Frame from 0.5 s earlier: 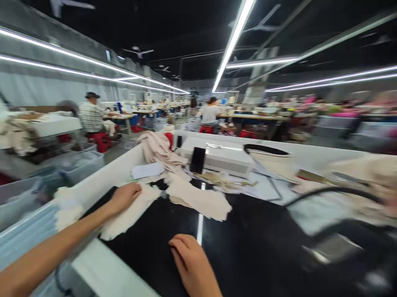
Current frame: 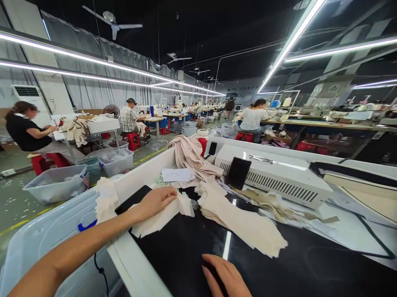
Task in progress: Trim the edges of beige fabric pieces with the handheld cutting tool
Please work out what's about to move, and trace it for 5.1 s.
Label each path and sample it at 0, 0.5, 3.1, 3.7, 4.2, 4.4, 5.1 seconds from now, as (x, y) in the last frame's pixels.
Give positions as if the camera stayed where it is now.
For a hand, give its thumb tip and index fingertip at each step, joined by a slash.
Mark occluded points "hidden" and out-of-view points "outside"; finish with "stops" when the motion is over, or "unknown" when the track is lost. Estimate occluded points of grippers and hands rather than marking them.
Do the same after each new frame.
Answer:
beige fabric piece: (164, 214) (201, 278) (186, 265) (184, 256) (200, 267) (204, 268) (209, 268)
left hand: (174, 197)/(174, 201) (215, 263)/(200, 259) (180, 239)/(188, 242) outside outside outside outside

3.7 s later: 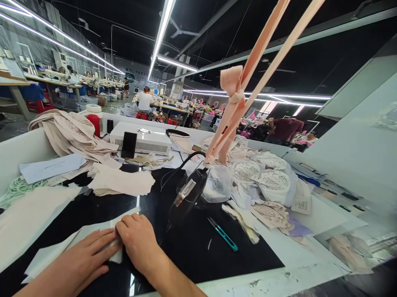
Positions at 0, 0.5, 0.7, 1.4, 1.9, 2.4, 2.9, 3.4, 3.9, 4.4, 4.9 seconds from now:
beige fabric piece: (87, 239) (103, 234) (107, 232) (113, 227) (113, 227) (114, 226) (113, 226) stops
black handheld cutting tool: (188, 194) (188, 194) (188, 194) (172, 208) (162, 208) (161, 208) (162, 208) (163, 208) (163, 208) (163, 205) (163, 204)
left hand: (104, 262)/(124, 245) (115, 262)/(128, 242) (117, 261)/(129, 241) (134, 248)/(128, 251) (134, 248)/(133, 251) (132, 242)/(135, 244) (126, 247)/(132, 256) (126, 255)/(133, 254) (126, 254)/(133, 253) (127, 253)/(132, 249) (127, 252)/(132, 248)
right hand: (117, 225)/(117, 232) (186, 206)/(224, 187) (172, 196)/(202, 174) (147, 209)/(171, 185) (139, 208)/(162, 186) (140, 207)/(162, 188) (140, 208)/(163, 189) (141, 207)/(163, 189) (141, 208)/(163, 190) (141, 203)/(163, 186) (140, 203)/(162, 186)

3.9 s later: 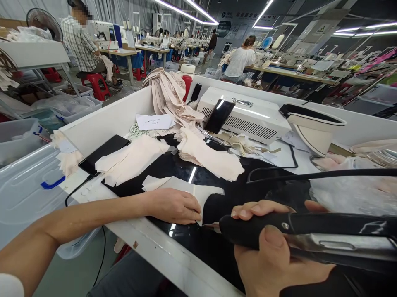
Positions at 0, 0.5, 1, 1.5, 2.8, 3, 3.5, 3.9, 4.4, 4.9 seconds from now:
beige fabric piece: (183, 191) (183, 191) (183, 190) (182, 190) (168, 200) (170, 205) stops
black handheld cutting tool: (315, 236) (319, 233) (316, 231) (319, 233) (305, 252) (339, 242) (364, 228) (349, 225) (343, 219) (338, 218)
left hand: (193, 221)/(198, 224) (194, 222)/(198, 221) (194, 221)/(198, 220) (194, 221)/(197, 220) (181, 234)/(191, 244) (186, 233)/(192, 239) (200, 221)/(209, 219) (200, 219)/(203, 215) (204, 220)/(206, 214) (206, 222)/(207, 214)
right hand: (258, 209)/(305, 202) (263, 203)/(311, 199) (257, 200)/(301, 196) (257, 201)/(303, 196) (245, 224)/(271, 215) (284, 212)/(313, 218) (294, 194)/(318, 211) (281, 196)/(306, 208) (277, 191)/(307, 202) (275, 190)/(296, 202)

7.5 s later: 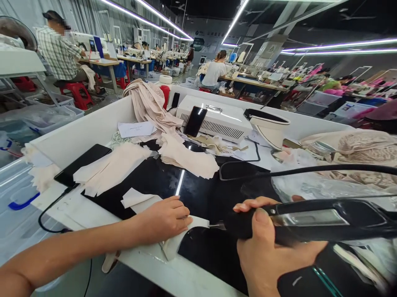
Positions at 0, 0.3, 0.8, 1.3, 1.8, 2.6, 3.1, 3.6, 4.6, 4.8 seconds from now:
black handheld cutting tool: (304, 223) (300, 214) (291, 208) (303, 217) (303, 223) (308, 227) (300, 226) (307, 258) (295, 230) (283, 220)
left hand: (185, 222)/(184, 223) (188, 222)/(186, 224) (190, 222)/(188, 225) (189, 223)/(188, 225) (189, 222)/(186, 224) (180, 219)/(191, 223) (170, 225)/(186, 229) (168, 227)/(181, 234) (188, 269)/(189, 230) (187, 270)/(188, 231)
right hand: (248, 195)/(289, 200) (252, 190)/(293, 193) (244, 187)/(283, 188) (252, 194)/(290, 193) (250, 199)/(291, 198) (256, 202)/(298, 202) (245, 200)/(287, 201) (250, 217)/(302, 223) (239, 202)/(281, 203) (230, 198)/(265, 196)

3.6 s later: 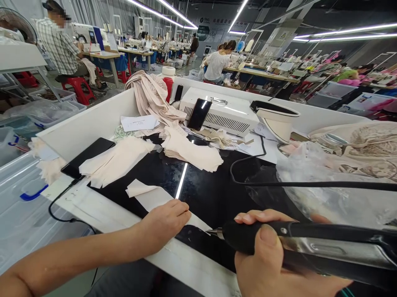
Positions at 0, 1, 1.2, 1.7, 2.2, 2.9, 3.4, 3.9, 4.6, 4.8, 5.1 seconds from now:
black handheld cutting tool: (313, 247) (303, 221) (290, 211) (291, 214) (285, 207) (281, 223) (266, 206) (263, 196) (295, 230) (307, 246) (303, 246)
left hand: (171, 219)/(185, 225) (191, 258)/(192, 222) (190, 258)/(191, 222) (188, 256)/(191, 223) (185, 258)/(191, 226) (184, 253)/(188, 224) (182, 252)/(186, 224) (183, 253)/(188, 225) (169, 208)/(173, 211) (175, 214)/(173, 219) (171, 213)/(171, 217)
right hand: (255, 208)/(310, 215) (245, 194)/(288, 195) (235, 190)/(272, 188) (237, 191)/(275, 188) (232, 188)/(267, 184) (225, 196)/(269, 194) (222, 183)/(257, 180) (217, 179)/(251, 176) (251, 204)/(289, 194) (257, 218)/(295, 207) (251, 217)/(291, 209)

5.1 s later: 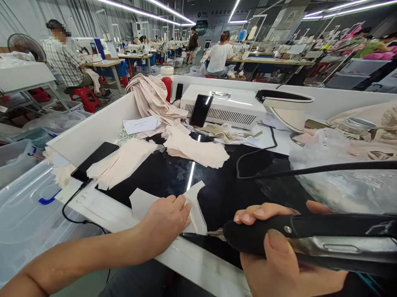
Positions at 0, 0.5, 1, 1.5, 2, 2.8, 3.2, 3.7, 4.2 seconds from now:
beige fabric piece: (170, 210) (173, 212) (170, 210) (169, 211) (171, 211) (171, 211) (172, 211) (172, 211) (171, 219)
black handheld cutting tool: (318, 242) (319, 240) (313, 240) (314, 242) (305, 236) (294, 214) (292, 214) (285, 201) (287, 222)
left hand: (179, 213)/(178, 217) (204, 241)/(199, 246) (201, 232)/(201, 230) (194, 229)/(200, 230) (194, 232)/(200, 228) (194, 236)/(201, 226) (194, 238)/(201, 227) (197, 237)/(201, 226) (203, 253)/(199, 231)
right hand: (257, 212)/(303, 202) (254, 211)/(297, 200) (259, 217)/(299, 203) (259, 212)/(306, 202) (255, 208)/(302, 198) (245, 192)/(287, 184) (245, 191)/(285, 184) (238, 180)/(277, 176) (239, 197)/(280, 188)

